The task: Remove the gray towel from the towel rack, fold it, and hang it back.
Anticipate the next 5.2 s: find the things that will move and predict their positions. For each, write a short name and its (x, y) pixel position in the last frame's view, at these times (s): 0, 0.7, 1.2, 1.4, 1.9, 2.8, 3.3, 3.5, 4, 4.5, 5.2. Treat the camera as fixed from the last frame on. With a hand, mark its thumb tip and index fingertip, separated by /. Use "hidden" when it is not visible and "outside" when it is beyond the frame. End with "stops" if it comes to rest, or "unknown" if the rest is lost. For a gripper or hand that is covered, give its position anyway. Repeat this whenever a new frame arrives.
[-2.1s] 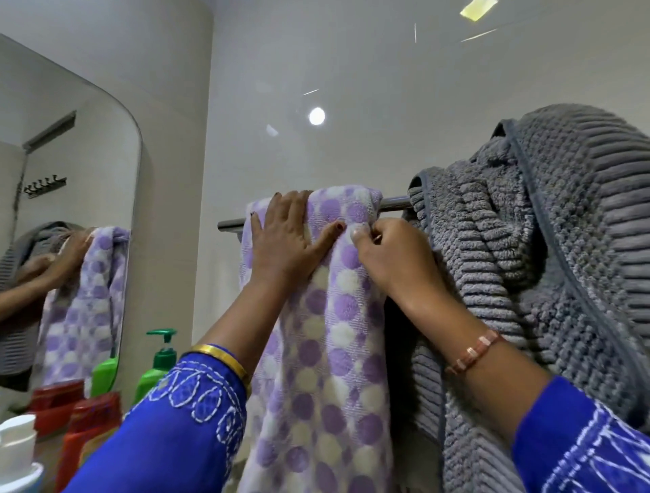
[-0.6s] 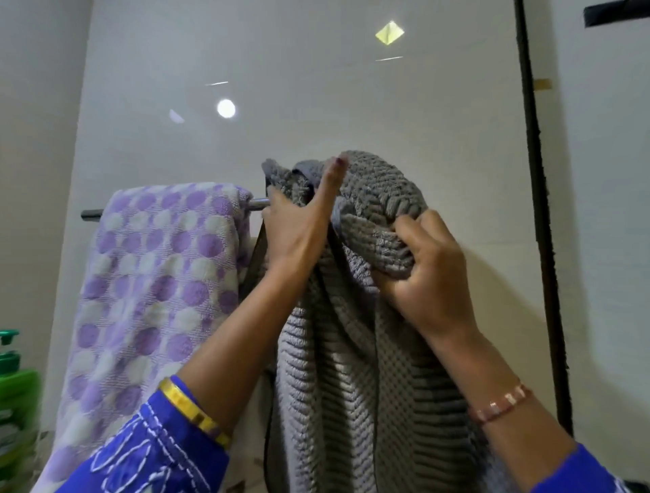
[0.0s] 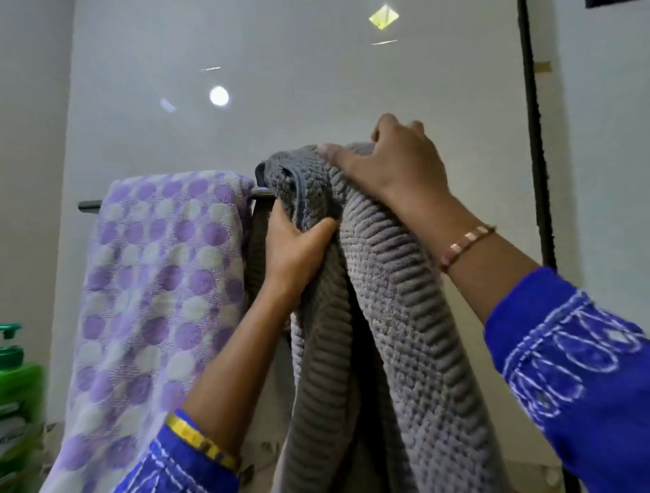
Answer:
gray ribbed towel: (366, 305) (340, 292) (371, 343) (380, 410) outside outside outside outside outside outside outside
left hand: (333, 222)/(316, 192) (311, 197)/(303, 205) (375, 320)/(350, 285) (380, 374)/(364, 338) outside outside outside outside outside outside outside
right hand: (319, 140)/(373, 128) (337, 294)/(360, 247) (374, 291)/(413, 269) (394, 341)/(412, 318) outside outside outside outside outside outside outside

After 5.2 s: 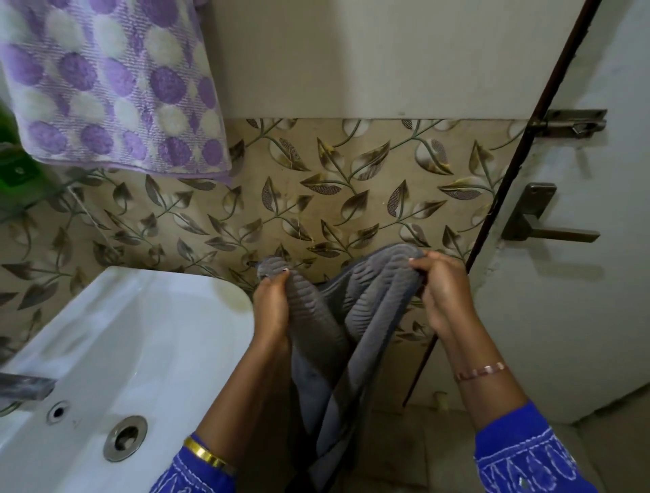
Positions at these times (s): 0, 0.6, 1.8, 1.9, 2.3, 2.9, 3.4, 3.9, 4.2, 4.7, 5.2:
gray ribbed towel: (337, 341) (363, 379) (340, 377) (342, 379) (357, 387) (346, 358) (370, 311) (364, 337) (359, 331) (368, 340) (385, 305)
left hand: (284, 272)/(297, 274) (353, 259)/(368, 278) (346, 296)/(360, 296) (342, 300)/(357, 301) (349, 302)/(361, 289) (358, 253)/(358, 246) (337, 276)/(344, 269) (369, 235)/(382, 221) (350, 246)/(360, 243) (336, 245)/(345, 246) (306, 262)/(319, 243)
right hand: (408, 262)/(403, 252) (343, 287)/(338, 276) (350, 279)/(349, 289) (342, 286)/(342, 293) (342, 287)/(344, 292) (376, 249)/(371, 248) (407, 161)/(398, 158) (347, 256)/(346, 218) (395, 213)/(386, 215) (362, 264)/(357, 200) (429, 196)/(444, 167)

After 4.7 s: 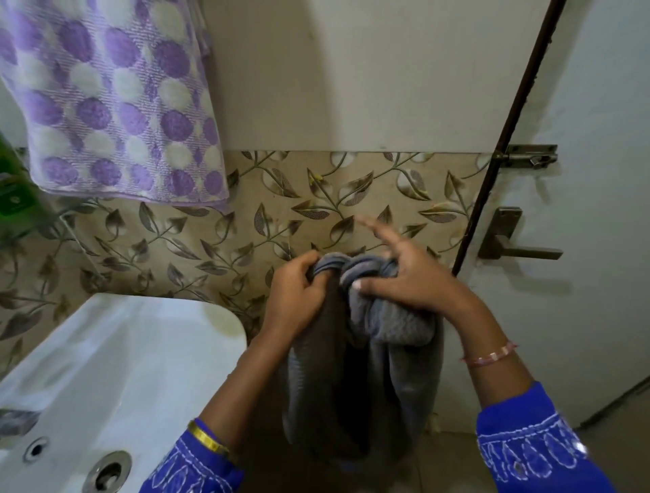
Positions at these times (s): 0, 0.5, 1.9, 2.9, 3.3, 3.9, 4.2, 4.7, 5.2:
gray ribbed towel: (361, 356) (375, 322) (341, 355) (329, 304) (329, 286) (339, 300) (334, 313) (329, 305) (350, 288)
left hand: (327, 266)/(336, 267) (299, 283)/(311, 264) (341, 257)/(347, 254) (322, 110)/(337, 152) (295, 182)/(281, 145) (315, 177)/(318, 164) (336, 191)/(337, 183) (251, 175)/(242, 174) (273, 171)/(267, 169)
right hand: (352, 283)/(346, 224) (410, 221)/(422, 195) (337, 268)/(320, 267) (333, 263)/(325, 204) (404, 230)/(414, 221) (403, 219)/(410, 196) (352, 238)/(362, 215) (386, 244)/(395, 223) (416, 249)/(422, 226)

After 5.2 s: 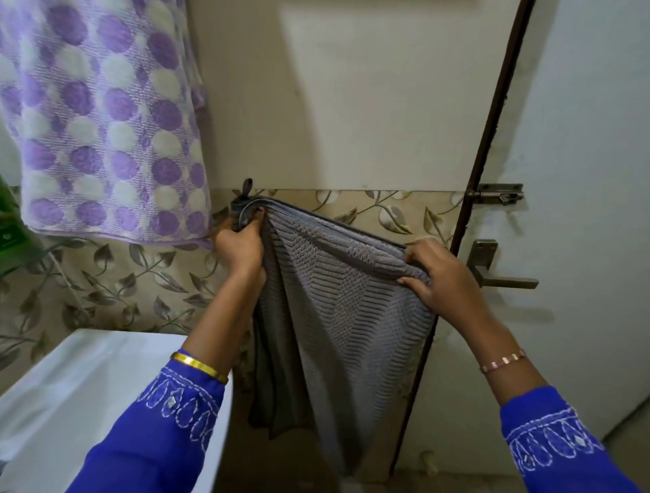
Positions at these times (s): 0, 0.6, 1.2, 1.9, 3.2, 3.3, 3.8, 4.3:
gray ribbed towel: (335, 320) (327, 319) (326, 327) (332, 344) (364, 330) (361, 327) (353, 319) (343, 251)
left hand: (261, 209)/(255, 207) (294, 202)/(293, 203) (296, 207)/(294, 208) (274, 220)/(267, 220) (258, 218)/(295, 225) (282, 218)/(302, 228) (278, 192)/(275, 207) (356, 96)/(357, 93)
right hand: (398, 281)/(402, 259) (377, 298)/(391, 280) (355, 324)/(353, 290) (371, 344)/(389, 319) (459, 216)/(453, 206) (451, 204)/(437, 198) (430, 188)/(432, 185) (348, 78)/(369, 59)

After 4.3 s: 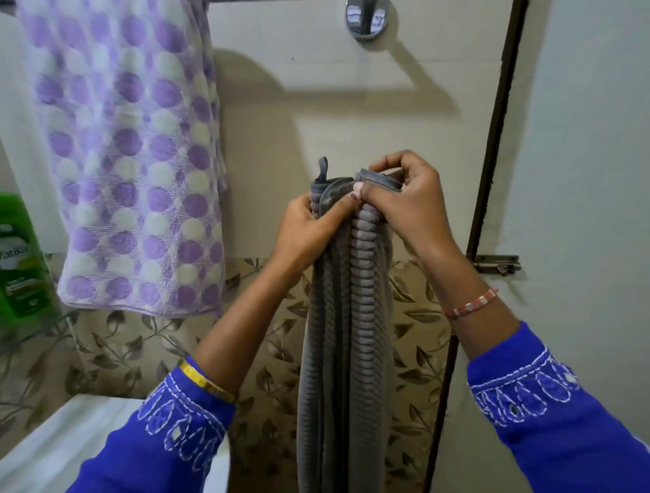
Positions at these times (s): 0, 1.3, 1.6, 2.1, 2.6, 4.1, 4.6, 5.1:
gray ribbed towel: (347, 330) (310, 25) (293, 24) (297, 79) (297, 102) (296, 116) (289, 126) (302, 142)
left hand: (358, 196)/(358, 194) outside outside outside outside outside outside outside
right hand: (351, 181)/(368, 168) (270, 31)/outside outside outside outside outside (340, 26)/(337, 32) (340, 76)/(331, 85)

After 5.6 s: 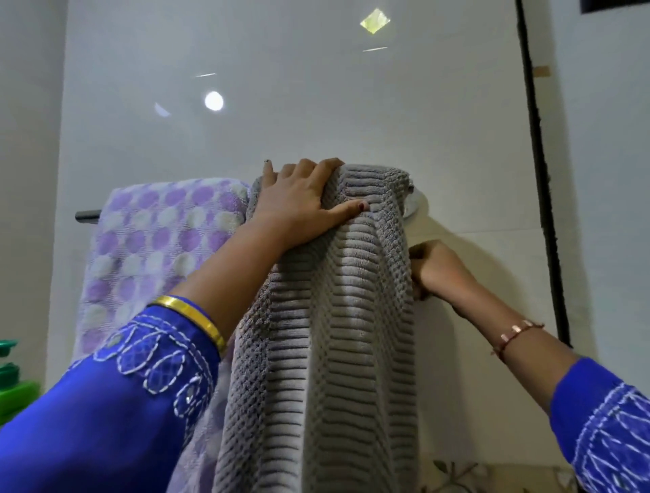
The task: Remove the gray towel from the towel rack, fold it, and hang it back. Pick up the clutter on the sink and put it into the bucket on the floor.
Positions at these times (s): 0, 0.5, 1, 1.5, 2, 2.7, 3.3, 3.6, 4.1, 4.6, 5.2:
gray ribbed towel: (330, 325) (334, 327) (344, 316) (330, 320) (329, 344) (329, 344) (329, 344) hidden hidden hidden hidden
left hand: (366, 200)/(339, 156) (296, 193)/(267, 168) (272, 174)/(259, 150) (316, 229)/(307, 186) (324, 316)/(313, 269) (252, 426)/(259, 380) unknown
right hand: (401, 264)/(405, 282) (357, 175)/(388, 178) (345, 144)/(382, 144) (327, 214)/(330, 171) (344, 327)/(332, 283) (293, 406)/(276, 372) outside unknown

